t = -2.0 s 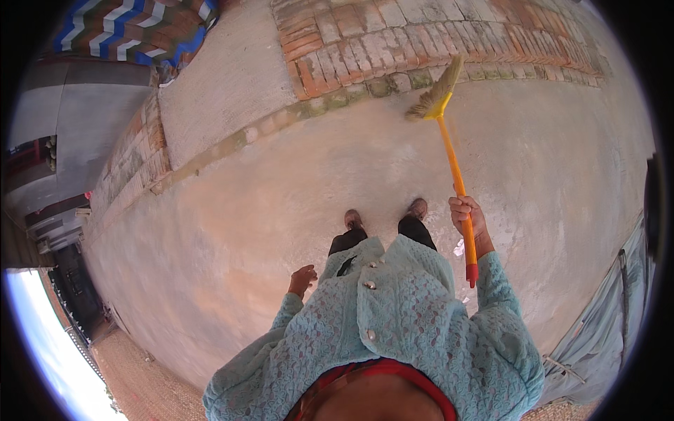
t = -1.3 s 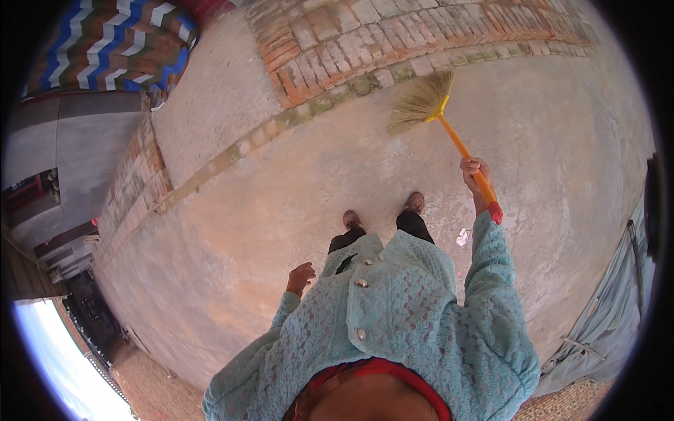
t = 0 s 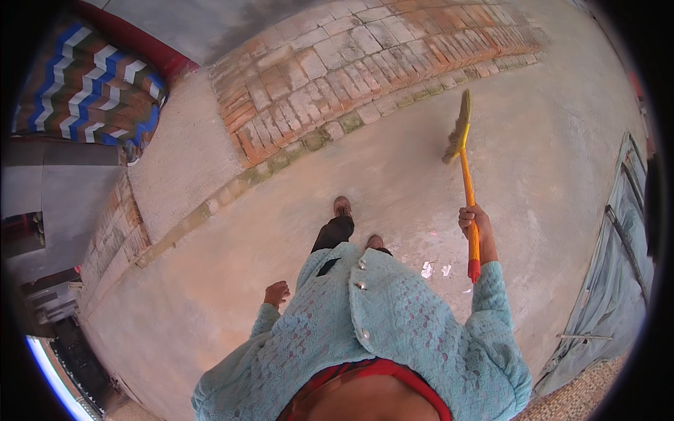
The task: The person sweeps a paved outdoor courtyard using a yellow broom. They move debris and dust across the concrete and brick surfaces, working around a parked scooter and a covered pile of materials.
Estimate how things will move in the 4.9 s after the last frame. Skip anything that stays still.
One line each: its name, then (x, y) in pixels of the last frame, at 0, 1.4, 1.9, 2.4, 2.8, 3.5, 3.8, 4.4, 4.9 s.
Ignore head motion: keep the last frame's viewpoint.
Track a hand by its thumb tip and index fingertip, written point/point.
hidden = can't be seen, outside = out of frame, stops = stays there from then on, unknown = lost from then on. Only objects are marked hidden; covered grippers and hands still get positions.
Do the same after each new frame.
yellow broom with orange handle: (467, 177) (465, 130) (475, 122) (457, 118) (457, 105) (486, 72) (504, 75) (518, 34) (449, 19)
left hand: (287, 286)/(288, 281) (306, 220)/(306, 218) (311, 215)/(310, 213) (325, 209)/(322, 204) (343, 185)/(342, 186) (376, 102)/(371, 105) (414, 120)/(407, 126) (420, 112)/(415, 117) (412, 134)/(407, 136)
right hand: (469, 206)/(469, 209) (477, 153)/(470, 145) (481, 138)/(480, 140) (475, 139)/(464, 132) (476, 112)/(475, 113) (514, 90)/(508, 88) (521, 80)/(518, 80) (533, 48)/(523, 42) (470, 26)/(466, 27)

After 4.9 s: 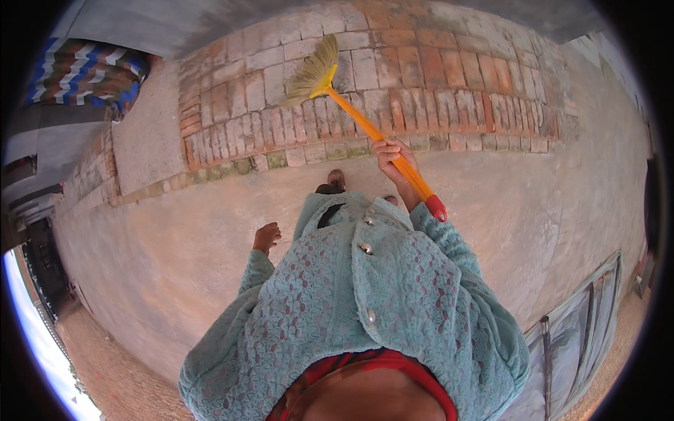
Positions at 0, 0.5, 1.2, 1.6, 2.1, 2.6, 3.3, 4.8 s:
yellow broom with orange handle: (363, 122) (473, 174) (321, 91) (230, 99) (305, 79) (407, 143) (426, 45) (481, 70)
left hand: (277, 230)/(279, 225) (323, 171)/(327, 161) (324, 159)/(321, 152) (262, 127)/(260, 126) (332, 117)/(329, 117) (363, 197)/(366, 187) (408, 92)/(407, 85) (472, 97)/(472, 92)
right hand: (395, 141)/(387, 141) (480, 186)/(474, 179) (375, 113)/(361, 111) (459, 226)/(455, 222) (453, 247)/(449, 243) (448, 244)/(446, 238) (438, 269)/(436, 263) (398, 305)/(397, 300)

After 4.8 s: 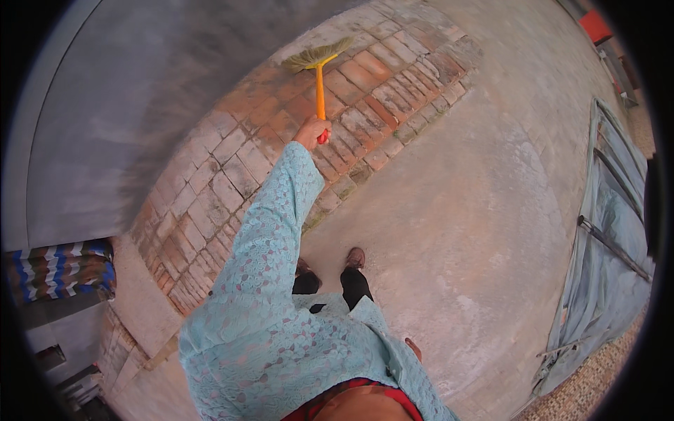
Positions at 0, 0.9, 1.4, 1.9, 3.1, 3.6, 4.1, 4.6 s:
yellow broom with orange handle: (320, 95) (326, 232) (296, 204) (402, 259) (422, 240) (389, 236) (425, 242) (424, 251)
left hand: (330, 127)/(328, 121) (282, 299)/(295, 278) (283, 292)/(285, 267) (343, 304)/(353, 287) (273, 302)/(273, 293) (270, 305)/(269, 295) (273, 303)/(272, 293) (265, 297)/(266, 287)
right hand: (406, 344)/(405, 339) (377, 280)/(370, 279) (295, 223)/(293, 225) (393, 255)/(392, 257) (425, 271)/(430, 255) (407, 252)/(403, 241) (434, 280)/(436, 259) (434, 281)/(436, 263)

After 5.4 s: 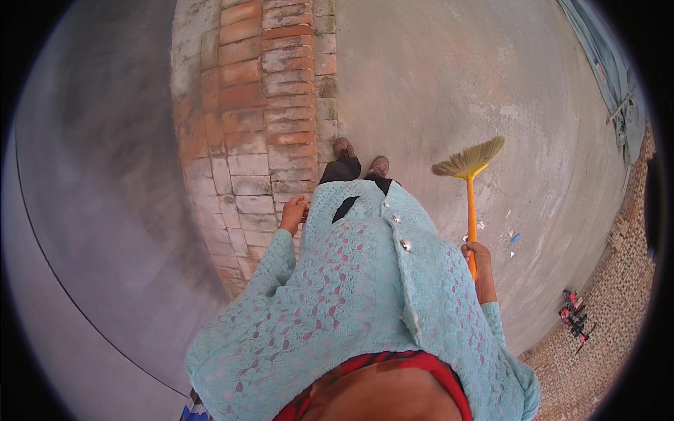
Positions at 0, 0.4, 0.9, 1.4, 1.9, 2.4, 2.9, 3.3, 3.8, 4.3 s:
yellow broom with orange handle: (472, 205) (435, 186) (470, 147) (447, 201) (459, 118) (429, 165) (465, 96) (461, 162) (487, 175) (462, 269)
left hand: (304, 205)/(303, 197) (295, 207)/(292, 198) (297, 204)/(294, 195) (296, 208)/(294, 199) (291, 213)/(289, 204) (297, 214)/(295, 205) (294, 222)/(292, 214) (301, 211)/(300, 201) (309, 180)/(310, 172) (308, 169)/(310, 163)
right hand: (469, 240)/(469, 238) (433, 181)/(435, 182) (459, 176)/(459, 167) (444, 199)/(446, 203) (451, 147)/(451, 139) (427, 164)/(429, 167) (459, 119)/(457, 115) (458, 167)/(458, 170) (474, 206)/(472, 197) (452, 269)/(452, 270)

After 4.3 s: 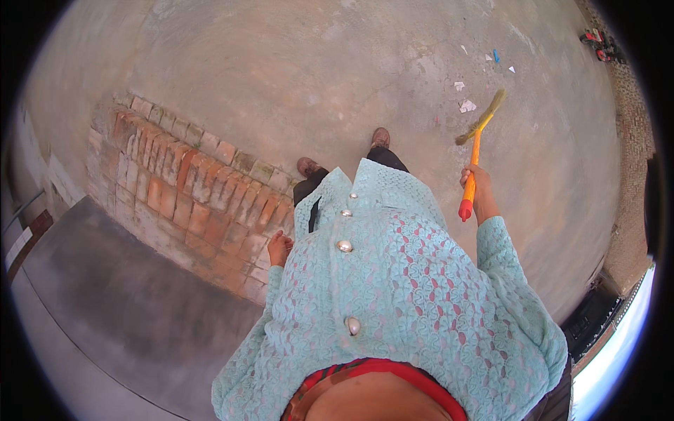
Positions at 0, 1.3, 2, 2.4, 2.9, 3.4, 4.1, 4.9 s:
yellow broom with orange handle: (475, 154) (514, 170) (459, 87) (516, 111) (535, 194) (524, 109) (560, 100) (537, 58)
larger crumpled white paper: (468, 106) (468, 106) (356, 13) (299, 15) stops
thin white paper strip: (464, 49) (464, 49) (464, 49) (515, 34) outside stops
left hand: (285, 238)/(284, 231) (283, 170)/(281, 162) (284, 179)/(283, 171) (334, 112)/(333, 108) (354, 93)/(350, 88) (356, 147)/(352, 144) (387, 102)/(379, 100) (418, 105)/(406, 100)
right hand: (467, 165)/(468, 166) (504, 188)/(504, 184) (463, 139)/(456, 121) (513, 190)/(513, 167) (527, 202)/(527, 201) (514, 123)/(515, 123) (564, 140)/(560, 128) (548, 97)/(540, 84)

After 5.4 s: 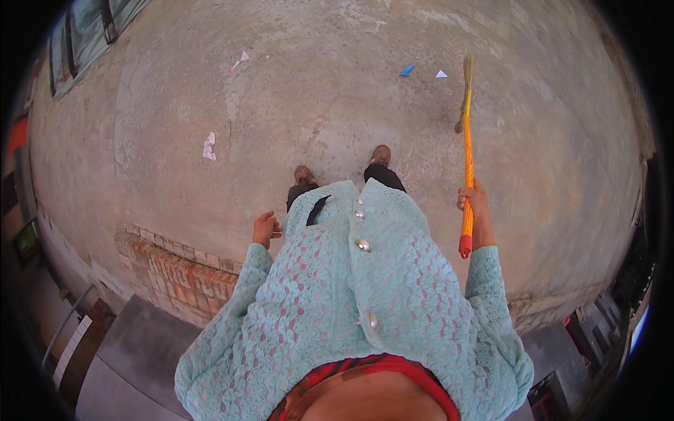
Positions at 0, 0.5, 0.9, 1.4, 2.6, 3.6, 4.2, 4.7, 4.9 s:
yellow broom with orange handle: (469, 151) (363, 118) (380, 96) (477, 133) (485, 68) (485, 37) (499, 63) (485, 27) (522, 39)
blue wrapper scrap: (406, 71) (334, 53) (263, 47) (257, 49) stops
left hand: (273, 219)/(273, 213) (273, 248)/(271, 242) (268, 228)/(268, 221) (273, 218)/(272, 211) (307, 138)/(307, 134) (323, 95)/(319, 93) (333, 112)/(326, 113) (343, 73)/(336, 73) (348, 85)/(340, 86)
right hand: (463, 189)/(465, 177) (363, 140)/(364, 135) (406, 161)/(405, 131) (467, 152)/(468, 149) (491, 104)/(490, 94) (508, 92)/(505, 79) (498, 79)/(497, 77) (517, 80)/(509, 66) (533, 81)/(531, 70)

